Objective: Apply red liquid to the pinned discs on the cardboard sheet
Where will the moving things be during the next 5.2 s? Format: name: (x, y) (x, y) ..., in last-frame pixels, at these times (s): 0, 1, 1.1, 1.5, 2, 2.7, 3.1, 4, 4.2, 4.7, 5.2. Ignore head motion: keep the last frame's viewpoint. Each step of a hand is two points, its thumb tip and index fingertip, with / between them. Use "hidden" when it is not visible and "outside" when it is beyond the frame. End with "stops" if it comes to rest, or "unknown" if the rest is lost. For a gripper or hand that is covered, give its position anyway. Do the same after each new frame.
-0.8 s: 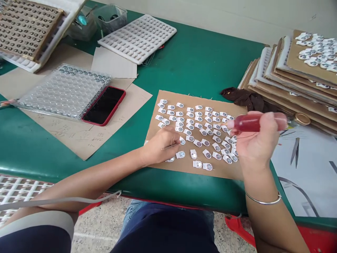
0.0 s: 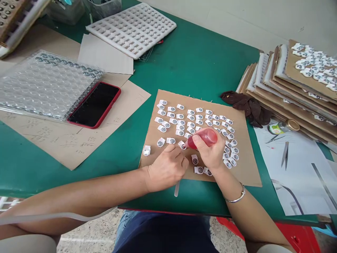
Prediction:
metal tweezers: (179, 177) (178, 178) (178, 178) (178, 177) (177, 173) (171, 151) (171, 149) stops
left hand: (182, 161)/(179, 166) (182, 160)/(178, 165) (183, 160)/(179, 165) (184, 160)/(179, 165) (180, 159)/(177, 164) (181, 150)/(181, 155) (180, 150)/(181, 153) stops
right hand: (193, 136)/(197, 135) (193, 135)/(197, 134) (194, 135)/(198, 134) (195, 134)/(199, 132) (196, 134)/(201, 133) (194, 141)/(200, 138) (198, 140)/(204, 140) (196, 141)/(201, 140) stops

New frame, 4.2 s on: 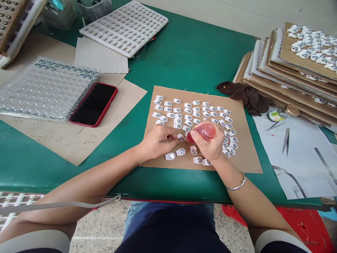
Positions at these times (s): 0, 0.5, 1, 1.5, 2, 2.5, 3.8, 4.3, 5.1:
red squeeze bottle: (203, 131) (203, 132) (203, 133) (202, 133) (205, 131) (250, 116) (274, 137) stops
metal tweezers: (167, 141) (166, 140) (166, 140) (165, 139) (165, 139) (165, 147) (159, 125) (154, 117) hidden
dark brown cloth: (245, 96) (245, 96) (245, 96) (245, 96) (245, 96) (245, 96) (245, 96) (246, 91) (324, 95)
left hand: (176, 141)/(177, 144) (178, 141)/(177, 143) (177, 140)/(178, 143) (178, 140)/(177, 144) (177, 141)/(177, 144) (178, 147)/(178, 148) (179, 118)/(175, 122) (176, 118)/(173, 118) (182, 137)/(182, 134)
right hand: (191, 131)/(196, 130) (191, 132)/(196, 130) (192, 132)/(196, 131) (190, 133)/(195, 130) (197, 127)/(200, 127) (267, 104)/(243, 106) (290, 127)/(286, 127) (252, 106)/(257, 102) outside

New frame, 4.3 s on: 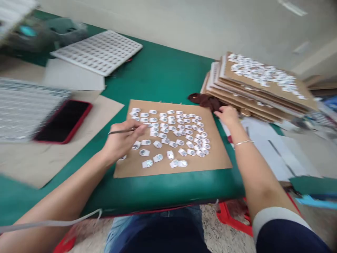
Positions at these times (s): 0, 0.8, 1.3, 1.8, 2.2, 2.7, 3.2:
metal tweezers: (124, 131) hidden hidden (167, 119) (215, 105) (231, 105) (230, 107)
dark brown cloth: (207, 102) (250, 102) (241, 110) (233, 117) (227, 119) (242, 128) (244, 128)
small disc on white tag: (157, 144) (157, 147) (158, 146) (166, 127) (213, 115) (226, 115) (225, 115)
left hand: (145, 129)/(145, 130) (158, 147)/(158, 144) (157, 149)/(156, 146) (172, 128)/(169, 125) (223, 116)/(219, 116) (237, 116)/(233, 115) (235, 116)/(231, 115)
right hand: (215, 113)/(219, 110) (289, 97)/(279, 101) unknown

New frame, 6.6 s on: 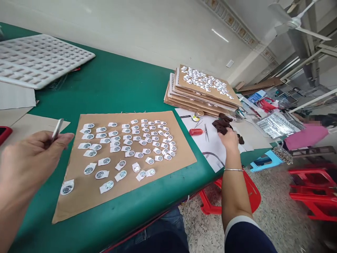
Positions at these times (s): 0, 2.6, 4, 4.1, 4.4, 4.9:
red squeeze bottle: (196, 132) (199, 118) (174, 127) (171, 130) (160, 131) (157, 138)
metal tweezers: hidden outside (99, 177) (97, 175) (98, 185) (95, 184)
dark brown cloth: (225, 126) hidden (211, 132) stops
small disc on white tag: (121, 176) (121, 176) (121, 176) (121, 176) (129, 175) (129, 175)
right hand: (218, 131)/(225, 127) (207, 117)/(195, 115) (174, 124)/(166, 129) (170, 126)/(163, 131) (157, 126)/(151, 131) (157, 130)/(149, 136)

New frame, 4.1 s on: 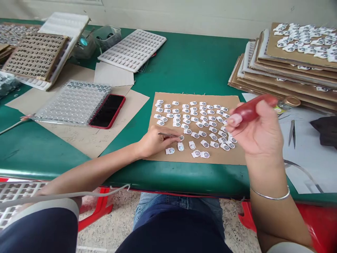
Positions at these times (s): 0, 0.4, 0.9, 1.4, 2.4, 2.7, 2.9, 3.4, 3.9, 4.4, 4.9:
red squeeze bottle: (251, 110) (234, 110) (225, 117) (204, 126) (191, 133) (191, 133) (192, 132) (192, 133) (193, 131) (195, 131) (196, 134)
metal tweezers: (168, 135) (167, 143) (166, 141) (165, 153) (166, 173) (166, 173) (166, 173) (166, 173) (166, 172) (164, 166) (162, 153)
left hand: (179, 141)/(182, 137) (176, 146)/(180, 144) (176, 147)/(180, 144) (175, 151)/(177, 155) (175, 159)/(174, 161) (174, 159)/(173, 161) (175, 159)/(174, 160) (175, 160)/(175, 160) (175, 160)/(174, 160) (174, 157)/(171, 162) (175, 151)/(176, 154)
right hand: (259, 104)/(242, 110) (239, 102)/(225, 107) (236, 107)/(219, 114) (199, 122)/(199, 122) (182, 132)/(186, 134) (182, 132)/(185, 133) (183, 131)/(186, 132) (183, 131)/(186, 132) (184, 130)/(187, 132) (185, 130)/(189, 131) (185, 135)/(189, 135)

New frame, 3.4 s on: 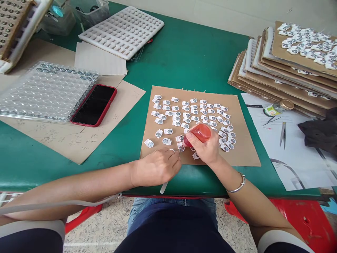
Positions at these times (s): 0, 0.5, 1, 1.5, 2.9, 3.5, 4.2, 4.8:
red squeeze bottle: (197, 135) (198, 133) (201, 133) (201, 137) (243, 161) (235, 158) (214, 156) (206, 155)
metal tweezers: (167, 178) (167, 177) (166, 170) (164, 157) (162, 142) (163, 140) (165, 143) (164, 137)
left hand: (177, 163)/(176, 163) (177, 163)/(176, 164) (176, 161)/(172, 165) (179, 155)/(179, 158) (179, 147)/(178, 148) (177, 146)/(176, 148) (180, 149)/(178, 149) (179, 146)/(178, 147)
right hand: (187, 134)/(190, 134) (188, 132)/(191, 133) (190, 131)/(193, 133) (189, 137)/(194, 137) (239, 158)/(246, 141) (235, 159)/(238, 146) (204, 155)/(210, 147) (195, 153)/(201, 147)

